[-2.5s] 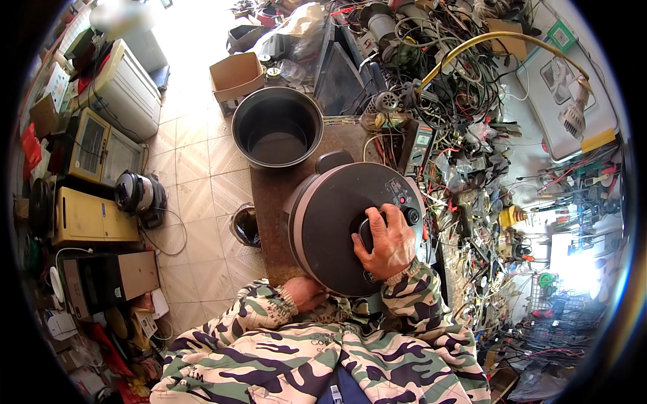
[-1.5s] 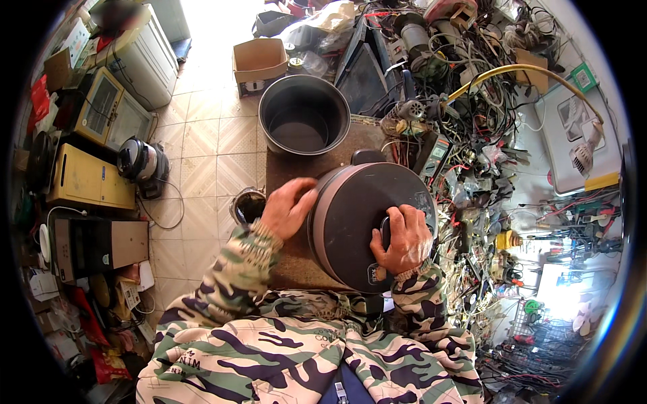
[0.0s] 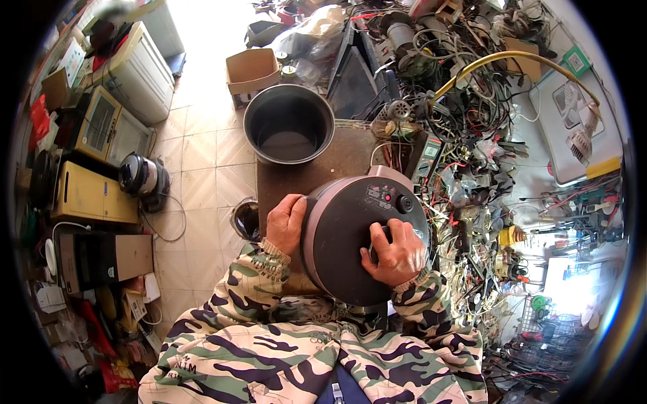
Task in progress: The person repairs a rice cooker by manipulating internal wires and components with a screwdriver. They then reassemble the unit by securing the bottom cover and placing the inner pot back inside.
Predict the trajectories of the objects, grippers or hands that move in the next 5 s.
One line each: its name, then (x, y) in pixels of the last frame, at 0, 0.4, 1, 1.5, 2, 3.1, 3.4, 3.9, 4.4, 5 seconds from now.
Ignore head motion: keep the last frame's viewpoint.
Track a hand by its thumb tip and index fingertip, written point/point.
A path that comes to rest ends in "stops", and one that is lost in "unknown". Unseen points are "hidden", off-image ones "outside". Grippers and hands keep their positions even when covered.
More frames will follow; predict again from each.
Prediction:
pink and black rice cooker body: (342, 234) (347, 233) (347, 234) (346, 234) (346, 235) (351, 237) (366, 233) (357, 231) stops
rice cooker lid: (366, 239) (362, 239) (359, 236) (360, 234) (366, 234) (382, 229) (437, 194) (457, 148) (452, 134) (452, 139)
left hand: (303, 199)/(306, 196) (309, 196)/(311, 195) (312, 194)/(311, 194) (312, 194)/(312, 193) (313, 193)/(314, 193) (312, 192)/(315, 192) (319, 192)/(321, 191) (304, 192)/(307, 189) (296, 192)/(300, 189) (295, 193)/(301, 194)
right hand: (367, 248)/(374, 225) (372, 245)/(378, 220) (376, 246)/(382, 219) (374, 245)/(379, 219) (379, 256)/(374, 232) (417, 198)/(416, 177) (460, 154)/(448, 149) (457, 125)/(449, 124) (455, 122)/(448, 123) (455, 206)/(449, 208)

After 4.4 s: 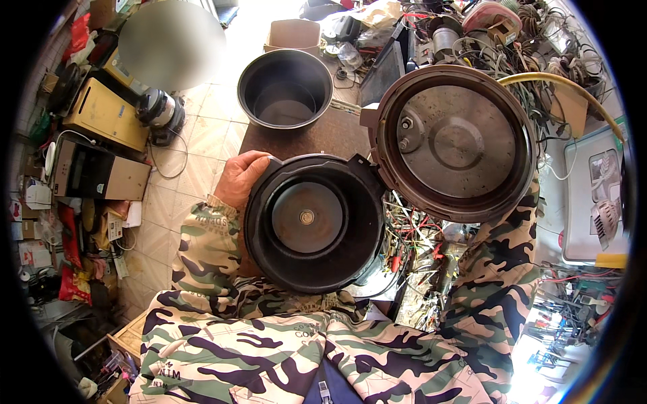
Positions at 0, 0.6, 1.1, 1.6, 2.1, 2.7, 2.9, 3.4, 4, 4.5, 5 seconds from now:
pink and black rice cooker body: (314, 222) (315, 223) (323, 225) (323, 225) (329, 228) (336, 230) (339, 235) (345, 242) (357, 241) (331, 229) (316, 214)
left hand: (265, 159)/(274, 159) (265, 160)/(273, 164) (242, 123)/(246, 136) (264, 109)/(247, 104) (275, 117)/(269, 115) (284, 218)/(291, 228) (293, 223)/(307, 228) (302, 217)/(314, 213) (282, 200)/(281, 196) (241, 192)/(244, 199) (270, 235)/(292, 221)
right hand: (473, 143)/(466, 142) (444, 236)/(437, 236) (336, 311)/(331, 311) (381, 298)/(396, 289) (382, 262)/(401, 256) (404, 262)/(408, 251) (411, 268)/(416, 254) (416, 276)/(419, 266) (402, 283)/(406, 269) (376, 261)/(383, 254) (345, 258)/(379, 247)

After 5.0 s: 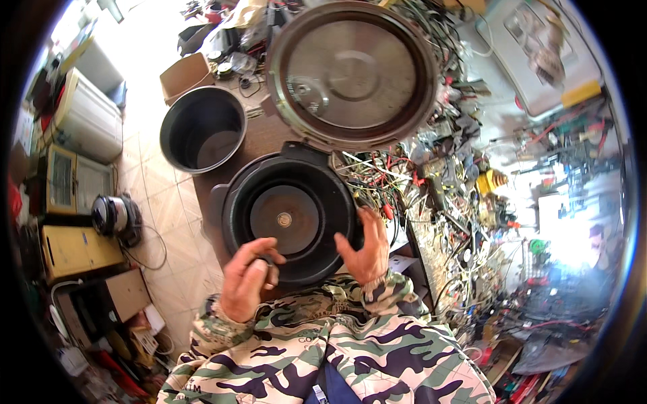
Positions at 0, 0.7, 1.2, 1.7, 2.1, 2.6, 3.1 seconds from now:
dark inner pot: (203, 130) (203, 130) (203, 130) (203, 130) (197, 131) (196, 132) (156, 130)
left hand: (260, 261)/(270, 237) (317, 263)/(318, 252) (313, 263)/(313, 253) (172, 171)/(163, 177) (181, 156)/(188, 169) (177, 164)/(182, 171) (125, 180)/(124, 186)
right hand: (337, 240)/(360, 212) (368, 273)/(363, 273) (394, 280)/(387, 284) (357, 284)/(357, 283) (378, 270)/(374, 271) (360, 283)/(361, 282) (354, 279)/(355, 277)

